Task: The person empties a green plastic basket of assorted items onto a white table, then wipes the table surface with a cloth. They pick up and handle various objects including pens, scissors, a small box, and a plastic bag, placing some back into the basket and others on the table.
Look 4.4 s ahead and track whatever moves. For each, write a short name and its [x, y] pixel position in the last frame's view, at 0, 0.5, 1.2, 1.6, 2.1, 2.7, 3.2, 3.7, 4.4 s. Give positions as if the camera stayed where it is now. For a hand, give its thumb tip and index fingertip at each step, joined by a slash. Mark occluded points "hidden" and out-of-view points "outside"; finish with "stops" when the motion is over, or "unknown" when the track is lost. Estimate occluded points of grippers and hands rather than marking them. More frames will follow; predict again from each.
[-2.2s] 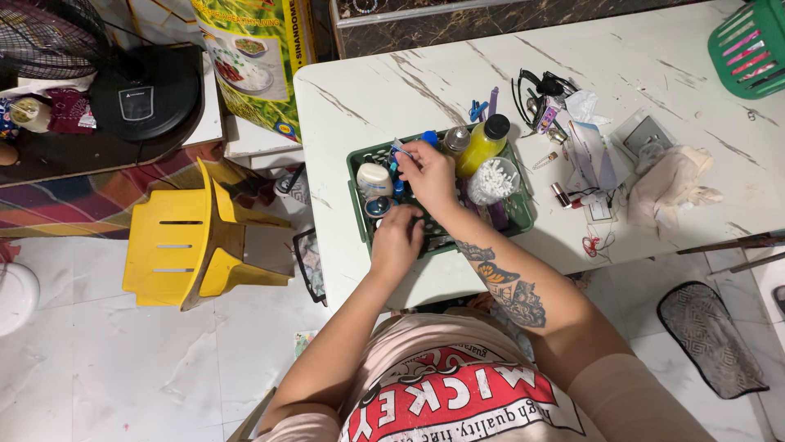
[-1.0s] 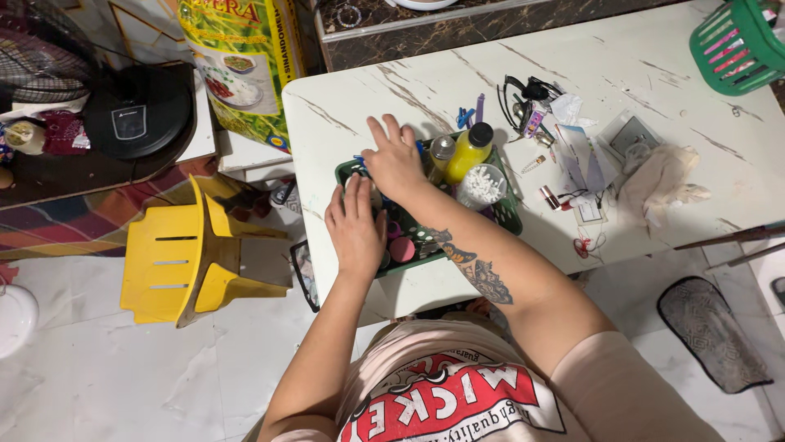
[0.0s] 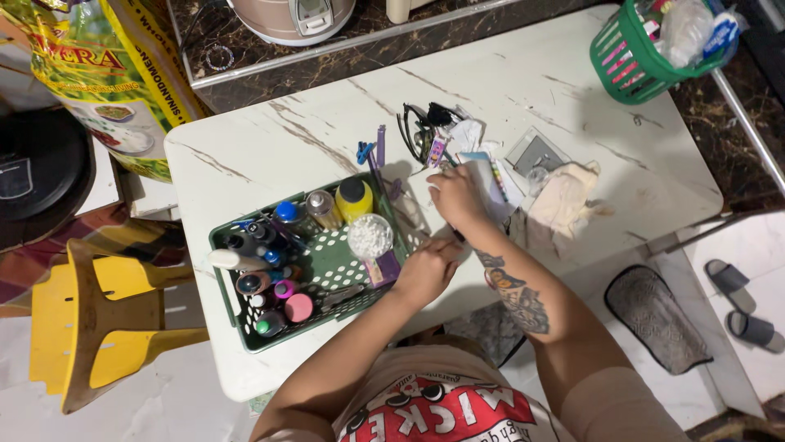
black thick-framed sunglasses: [413, 129] [416, 122] [453, 215] [442, 254] [431, 243] [424, 258] [421, 260] [416, 291] [416, 291]
dark aviator sunglasses: [439, 115] [439, 115] [439, 115] [443, 112] [507, 93] [449, 262] [440, 260] stops
white and lavender tube: [486, 182] [486, 182] [486, 182] [486, 182] [486, 182] [486, 182] [484, 181] [486, 171] [328, 273]
left hand: [455, 265]/[459, 252] [452, 254]/[452, 241] [455, 212]/[444, 206] [445, 252]/[424, 243] [439, 249]/[423, 236] [439, 266]/[413, 267] [451, 279]/[417, 258] [460, 313]/[463, 289] [319, 316]/[325, 303]
right hand: [432, 190]/[429, 181] [428, 152]/[431, 151] [485, 174]/[484, 175] [454, 124]/[457, 114] [538, 92]/[535, 96] [466, 266]/[465, 254] [493, 207]/[502, 196] [506, 193]/[507, 185] [345, 281]/[347, 275]

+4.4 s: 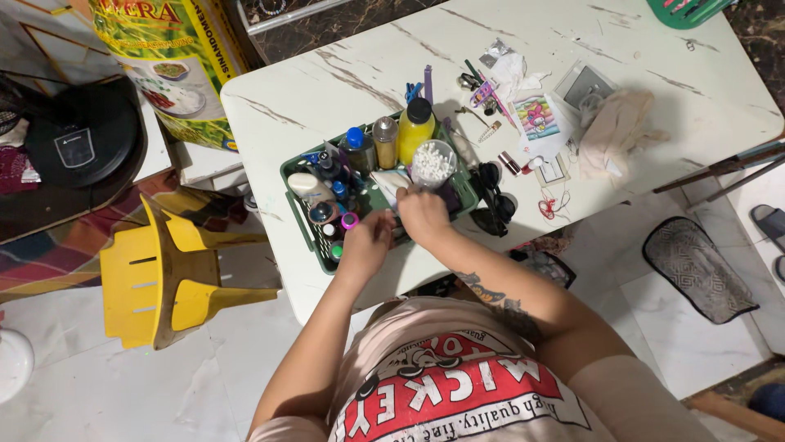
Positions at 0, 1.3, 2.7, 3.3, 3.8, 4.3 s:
black thick-framed sunglasses: [486, 214] [470, 222] hidden hidden hidden hidden
dark aviator sunglasses: [497, 190] [497, 190] [519, 173] [423, 181] [402, 184] [396, 173]
white and lavender tube: [392, 188] [411, 195] stops
left hand: [384, 232]/[387, 222] [427, 211]/[446, 213] [405, 188]/[388, 157] [411, 190]/[417, 184] [394, 183]/[391, 185] [438, 191]/[442, 187]
right hand: [406, 200]/[407, 194] [514, 208]/[519, 195] [542, 197]/[536, 197] [453, 210]/[447, 206] [450, 218]/[445, 218] [479, 203]/[473, 198]

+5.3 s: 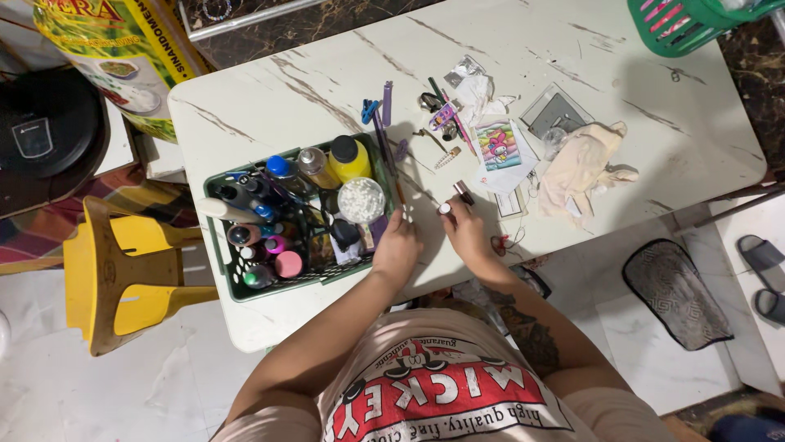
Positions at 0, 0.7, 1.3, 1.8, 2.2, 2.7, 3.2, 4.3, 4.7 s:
cream cloth: [581, 166] [581, 166] [581, 166] [582, 155] [625, 192] [517, 250] [553, 255] [502, 317] [462, 333]
small magenta cosmetic bottle: [464, 193] [474, 196] [473, 210] stops
left hand: [407, 246]/[406, 236] [388, 225]/[388, 206] [399, 172]/[398, 170] [397, 162]/[389, 167] [471, 179]/[474, 177] [518, 234]/[531, 227] [505, 256]/[508, 240] [451, 301]/[459, 292] [450, 326]/[464, 310]
right hand: [444, 216]/[449, 202] [466, 204]/[473, 193] [491, 212]/[491, 200] [576, 155]/[585, 157] [641, 223]/[665, 200] [553, 212]/[542, 216] [564, 218]/[545, 211] [510, 301]/[490, 284] [481, 317]/[463, 299]

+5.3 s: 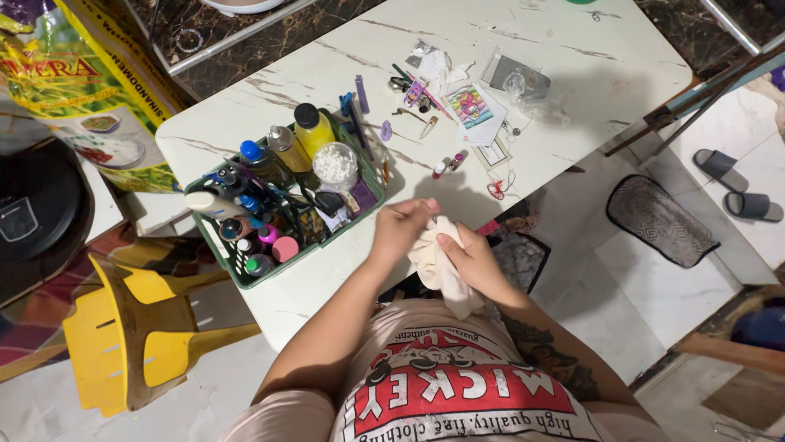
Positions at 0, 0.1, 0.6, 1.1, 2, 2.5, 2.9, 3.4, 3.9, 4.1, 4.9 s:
cream cloth: [442, 260] [433, 256] hidden hidden [410, 208] stops
small white-capped nail polish: [440, 168] [440, 168] [440, 168] [440, 168] [440, 168] [440, 168] [440, 168] [422, 152] hidden hidden hidden
small magenta cosmetic bottle: [457, 161] [457, 161] [457, 161] [457, 161] [457, 161] [457, 161] [445, 159] [433, 143] [299, 188] [295, 190] [277, 194]
thin metal nail tool: [426, 216] [412, 208] [316, 183] [280, 199] hidden hidden hidden hidden hidden hidden hidden
left hand: [434, 203]/[439, 209] [404, 185]/[411, 191] [272, 176]/[287, 170] [214, 237]/[208, 231] [241, 239]/[237, 230] [336, 220]/[330, 213] [417, 198]/[422, 179] [424, 162]/[419, 149] [266, 185]/[267, 179] [271, 187]/[268, 181] [280, 182]/[278, 156]
right hand: [441, 239]/[437, 232] [435, 233]/[430, 226] [354, 193]/[350, 176] [281, 215]/[277, 210] [283, 242]/[271, 232] [424, 182]/[422, 174] [446, 166]/[437, 146] [430, 147]/[429, 134] [299, 192]/[294, 183] [294, 200]/[288, 195] [300, 182]/[295, 174]

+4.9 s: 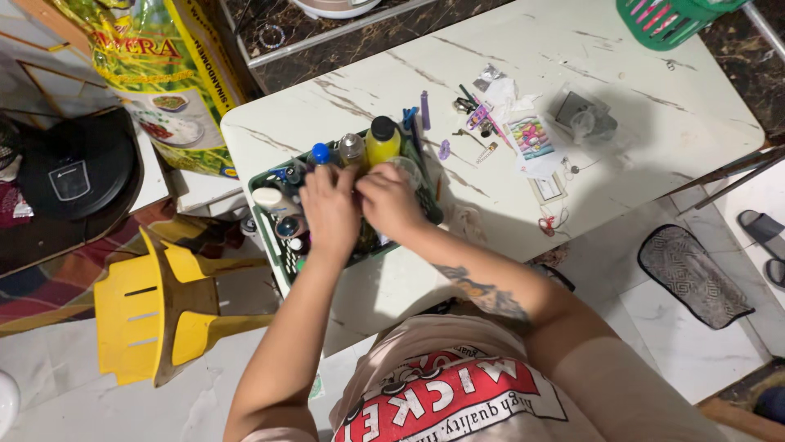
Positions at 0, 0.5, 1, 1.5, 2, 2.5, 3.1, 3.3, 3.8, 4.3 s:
cream cloth: [466, 226] [466, 226] [466, 226] [466, 226] [466, 226] [466, 226] [511, 251] [526, 249] [546, 259] [540, 250]
slim blue box: hidden hidden [403, 132] [403, 132] [401, 132] [474, 183] [510, 214] [523, 226] [516, 209] [509, 192]
blue hair clip: [410, 118] [410, 118] [416, 102] [482, 98] [481, 119] stops
flat purple stick: [424, 110] [424, 110] [424, 110] [479, 96] [492, 123] stops
long purple pencil: [417, 134] [417, 134] [452, 137] [483, 139] [496, 150] stops
left hand: [350, 191]/[353, 166] [475, 202]/[481, 189] [463, 169]/[429, 148] [508, 173]/[491, 147] [456, 193]/[440, 172] [463, 173]/[469, 170] [511, 249]/[515, 239] [527, 241]/[528, 225] [539, 226]/[549, 216] [517, 209]/[513, 211]
right hand: [366, 194]/[363, 185] [446, 143]/[444, 145] [425, 139]/[396, 127] [484, 135]/[467, 123] [410, 149]/[401, 140] [502, 201]/[489, 203] [518, 217]/[527, 202] [543, 207]/[540, 202] [568, 223]/[538, 221] [544, 217]/[546, 196]

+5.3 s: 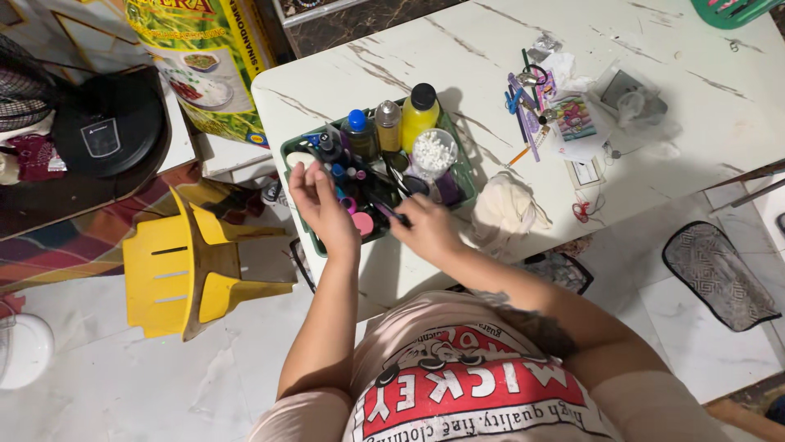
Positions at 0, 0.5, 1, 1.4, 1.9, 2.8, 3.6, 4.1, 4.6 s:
slim blue box: [388, 212] [378, 204] [370, 196] [363, 190] stops
blue hair clip: [513, 101] [513, 101] [513, 101] [513, 101] [513, 101] [513, 101] hidden hidden [493, 182]
small metallic bottle: hidden hidden hidden hidden [530, 95] hidden [368, 148] stops
left hand: [318, 175]/[302, 163] [366, 184]/[353, 169] [507, 164]/[511, 149] [508, 87]/[513, 74] [534, 100]/[524, 93] [369, 171]/[358, 162] [453, 171]/[456, 158] [516, 175]/[515, 159] [477, 185]/[481, 181]
right hand: [393, 219]/[400, 213] [389, 226]/[397, 223] [540, 140]/[536, 126] [531, 128]/[534, 109] [558, 133]/[563, 116] [376, 163]/[364, 155] [483, 113]/[474, 106] [500, 111]/[495, 109] [503, 182]/[504, 161]

